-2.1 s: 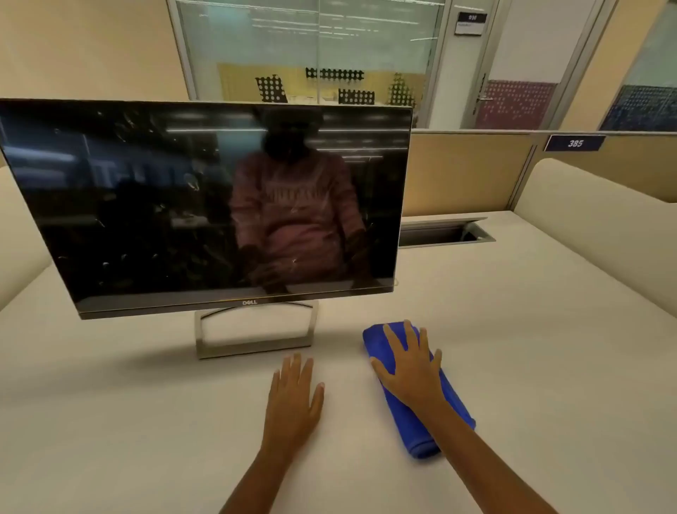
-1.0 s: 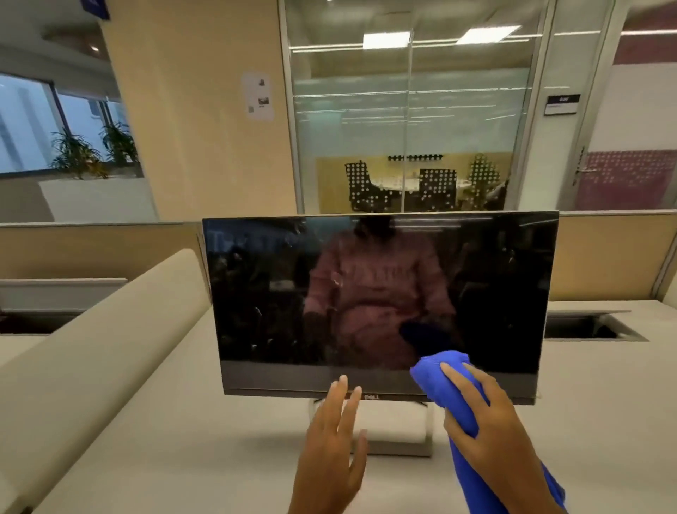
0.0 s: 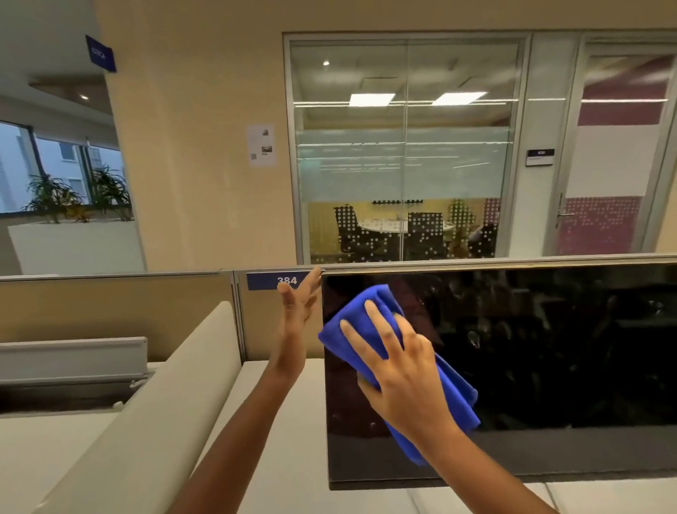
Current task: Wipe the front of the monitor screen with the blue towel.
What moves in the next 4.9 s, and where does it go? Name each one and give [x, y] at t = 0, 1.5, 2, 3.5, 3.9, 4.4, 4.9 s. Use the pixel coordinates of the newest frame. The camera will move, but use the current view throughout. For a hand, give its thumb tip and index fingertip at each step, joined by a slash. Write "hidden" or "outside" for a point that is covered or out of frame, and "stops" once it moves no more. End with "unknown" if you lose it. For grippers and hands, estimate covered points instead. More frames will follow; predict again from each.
blue towel: [398, 371] [395, 357] [379, 333] [394, 416] [412, 404] [442, 451] [398, 471]
left hand: [292, 287]/[325, 261] [271, 323]/[314, 310] [270, 308]/[311, 291] [266, 353]/[322, 348] [277, 344]/[326, 345] [274, 353]/[324, 351] [292, 361]/[331, 345]
right hand: [361, 364]/[349, 318] [351, 358]/[338, 315] [328, 328]/[321, 282] [357, 441]/[324, 407] [374, 422]/[342, 396] [408, 479]/[366, 458] [367, 501]/[327, 471]

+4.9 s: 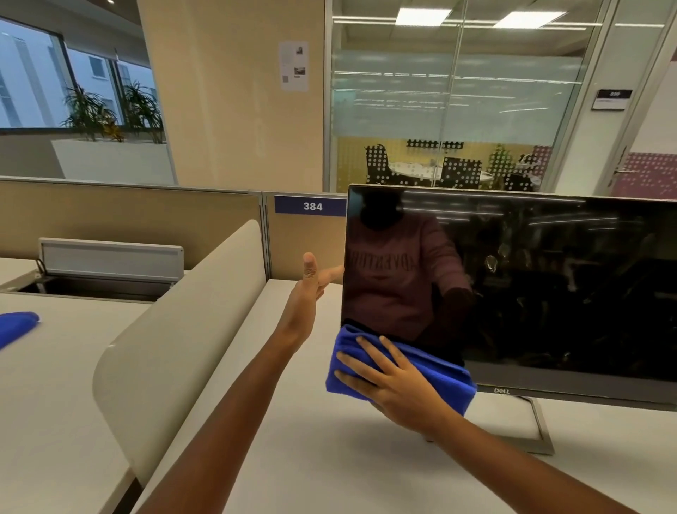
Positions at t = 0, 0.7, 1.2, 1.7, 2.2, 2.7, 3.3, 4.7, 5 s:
blue towel: [400, 371] [409, 333] [425, 263] [459, 257] [495, 262] [519, 276] [494, 285] [456, 301] [506, 267]
left hand: [316, 250]/[351, 253] [332, 257]/[351, 244] [399, 226]/[367, 184] [412, 216]/[380, 183] [425, 230]/[382, 178] [422, 234]/[385, 175] [400, 207]/[383, 177] [408, 212]/[384, 173] [413, 211]/[384, 173]
right hand: [370, 391]/[337, 362] [369, 341]/[350, 303] [378, 242]/[391, 198] [423, 229]/[447, 184] [470, 223]/[507, 187] [491, 243]/[520, 205] [465, 257]/[491, 216] [422, 287]/[429, 241] [478, 229]/[511, 193]

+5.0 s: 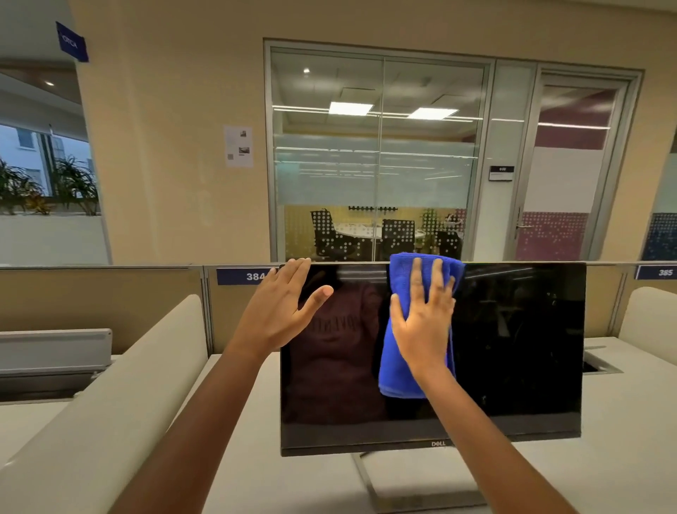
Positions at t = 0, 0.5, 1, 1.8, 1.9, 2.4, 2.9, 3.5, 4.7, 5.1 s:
blue towel: [420, 325] [428, 381] [414, 404] [336, 432] [340, 432] [454, 410] [402, 343] [465, 323] [570, 321] [508, 361]
left hand: [328, 290]/[310, 253] [336, 288]/[310, 255] [345, 282]/[308, 256] [339, 286]/[312, 256] [335, 283]/[311, 256] [336, 278]/[311, 255] [354, 273]/[319, 257] [435, 286]/[392, 253] [499, 286]/[444, 260] [466, 297]/[437, 266]
right hand: [394, 295]/[415, 263] [399, 390]/[375, 351] [388, 438]/[353, 406] [312, 458]/[279, 430] [316, 457]/[283, 430] [425, 437]/[393, 411] [367, 333]/[364, 293] [428, 303]/[442, 265] [553, 286]/[573, 264] [468, 349]/[474, 310]

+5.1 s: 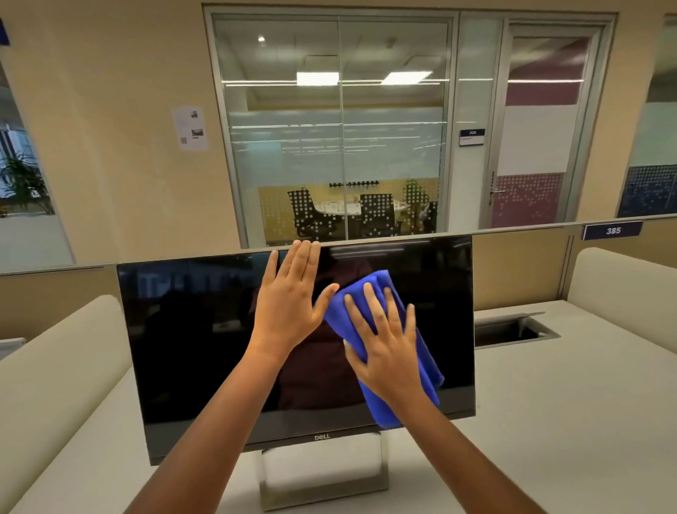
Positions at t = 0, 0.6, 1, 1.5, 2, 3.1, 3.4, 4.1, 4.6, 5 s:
blue towel: [384, 348] [371, 347] [448, 382] [349, 318] [439, 312] [353, 360] [420, 351] [355, 431] [417, 422] [333, 432]
left hand: [332, 283]/[309, 250] [300, 272]/[293, 246] [299, 277]/[291, 246] [290, 283]/[291, 252] [278, 285]/[294, 251] [281, 299]/[294, 254] [284, 296]/[295, 252] [282, 283]/[297, 249] stops
right hand: [347, 337]/[350, 295] [335, 333]/[343, 291] [422, 354]/[442, 320] [301, 297]/[312, 258] [420, 271]/[444, 247] [326, 330]/[350, 293] [409, 312]/[447, 293] [377, 386]/[417, 384] [441, 379]/[477, 384] [315, 393]/[344, 363]

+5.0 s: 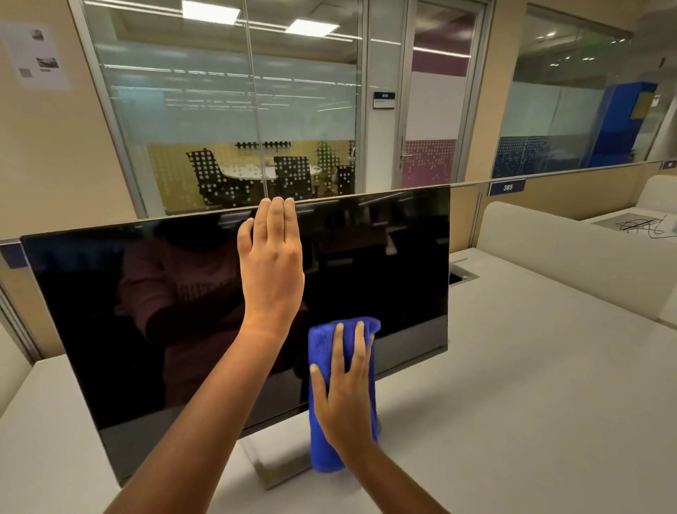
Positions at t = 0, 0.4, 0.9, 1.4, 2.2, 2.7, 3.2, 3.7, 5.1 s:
blue towel: [344, 392] [401, 334] [361, 373] [357, 391] [378, 376] [244, 429] [305, 399] [218, 456] [304, 474]
left hand: [275, 243]/[281, 203] [275, 248]/[282, 203] [272, 250]/[280, 203] [204, 357]/[175, 312] [83, 488]/[91, 423] [75, 493]/[103, 432] outside/[103, 457] [57, 512]/[106, 456] [116, 510]/[100, 463]
right hand: [318, 359]/[341, 323] [401, 291]/[430, 274] [337, 383]/[305, 375] [333, 408]/[294, 406] [356, 396]/[313, 387] [199, 465]/[154, 456] [276, 422]/[236, 403] [155, 484]/[129, 453] [266, 484]/[237, 431]

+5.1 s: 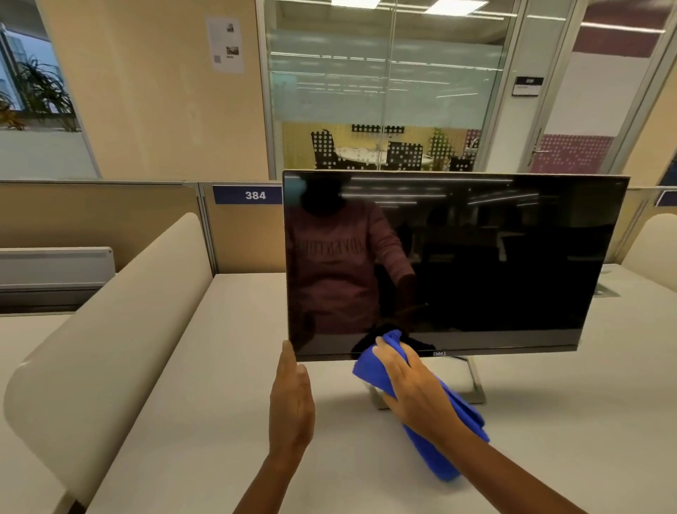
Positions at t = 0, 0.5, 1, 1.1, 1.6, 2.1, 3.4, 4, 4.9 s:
blue towel: [421, 403] [457, 371] [477, 312] [431, 310] [487, 336] [412, 338] [376, 239] [388, 228] [512, 235]
left hand: [300, 369]/[285, 339] [326, 364]/[295, 332] [320, 338]/[288, 308] [320, 335]/[289, 306] [316, 334]/[290, 301] [313, 324]/[290, 291] [275, 254]/[269, 227] [280, 252]/[270, 221] [440, 221]/[416, 183]
right hand: [384, 402]/[374, 352] [433, 356]/[415, 335] [457, 286]/[470, 281] [398, 300]/[414, 280] [467, 328]/[490, 297] [393, 345]/[397, 312] [345, 233]/[364, 197] [357, 214]/[382, 180] [483, 219]/[510, 191]

